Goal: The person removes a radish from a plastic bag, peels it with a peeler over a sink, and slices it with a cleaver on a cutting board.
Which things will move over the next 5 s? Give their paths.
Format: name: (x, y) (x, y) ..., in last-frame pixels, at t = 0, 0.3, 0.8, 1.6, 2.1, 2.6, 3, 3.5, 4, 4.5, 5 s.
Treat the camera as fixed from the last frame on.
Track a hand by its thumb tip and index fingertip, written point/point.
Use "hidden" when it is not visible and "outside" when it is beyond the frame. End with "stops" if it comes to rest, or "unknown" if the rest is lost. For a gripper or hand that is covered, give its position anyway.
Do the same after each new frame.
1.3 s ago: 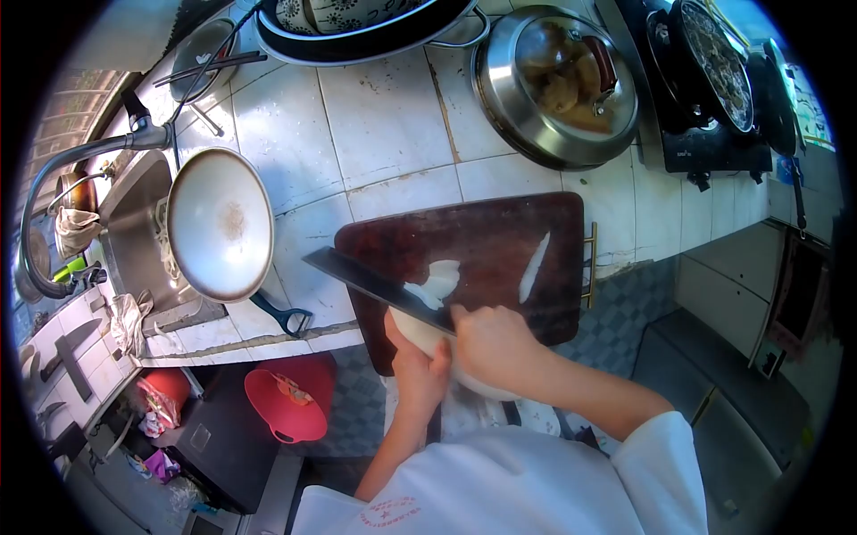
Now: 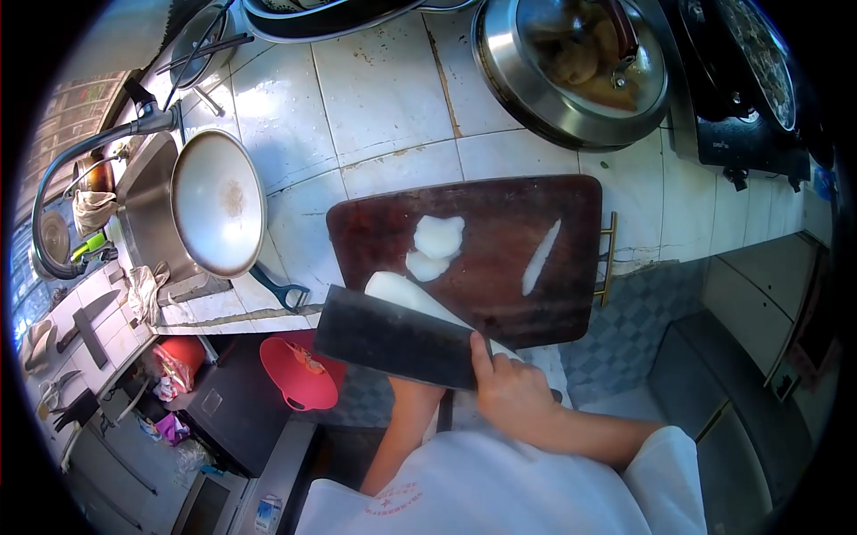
cleaver: (398, 340) (391, 333) (365, 310) (358, 272) (363, 268) (400, 293) (399, 340) (368, 309) (360, 288) (377, 277) (494, 246)
peeled white radish: (435, 318) (433, 314) (423, 303) (439, 344) (442, 349) (439, 340) (429, 314) (424, 313) (433, 356) (427, 348) (429, 323)
left hand: (454, 348)/(429, 323) (453, 341)/(435, 322) (441, 326)/(431, 318) (423, 330)/(367, 296) (433, 320)/(375, 290) (429, 327)/(363, 303) (440, 342)/(417, 317) (425, 328)/(411, 310) (410, 329)/(355, 299) (401, 333)/(358, 303) (427, 294)/(354, 257)
right hand: (491, 384)/(483, 335) (483, 381)/(475, 329) (458, 356)/(453, 308) (447, 327)/(451, 314) (444, 331)/(452, 313) (480, 354)/(477, 316) (490, 392)/(481, 339) (458, 364)/(457, 319) (446, 351)/(455, 339) (448, 332)/(449, 321) (541, 331)/(567, 285)

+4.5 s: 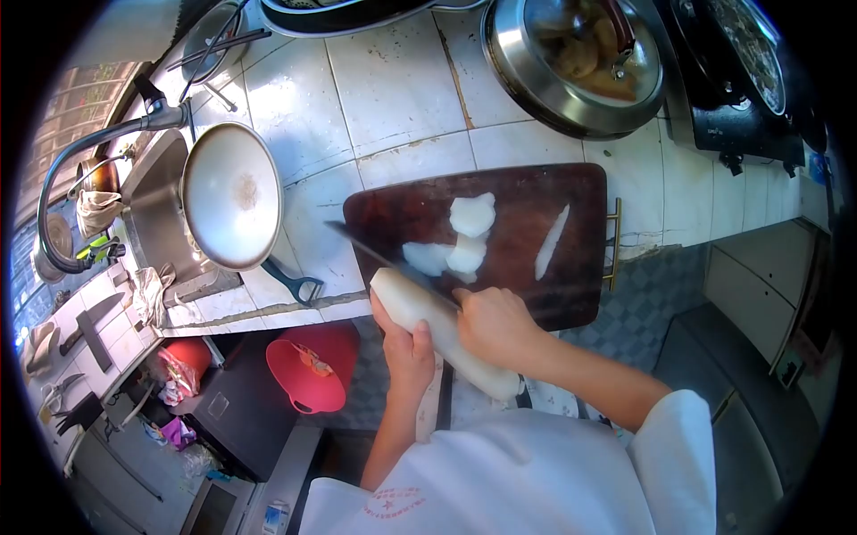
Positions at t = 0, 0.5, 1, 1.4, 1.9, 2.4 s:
cleaver: (395, 263) (509, 229) (530, 175) stops
peeled white radish: (445, 334) (448, 307) (433, 289) (430, 285) (409, 306) (409, 306)
dark blue peeler: (293, 284) (293, 284) (293, 284) (293, 284) (288, 278) (250, 329)
long thin radish strip: (552, 241) (552, 241) (552, 241) (545, 268) (474, 315) (294, 342)
left hand: (420, 318)/(375, 291) (446, 277)/(375, 241) (431, 261)/(403, 240) (425, 273)/(369, 249) (261, 278)/(245, 283) (224, 335)/(232, 333)
right hand: (466, 316)/(466, 306) (556, 311)/(579, 265) (559, 265)/(585, 224) (542, 286)/(556, 275) (448, 322)/(449, 306) (273, 352)/(264, 345)

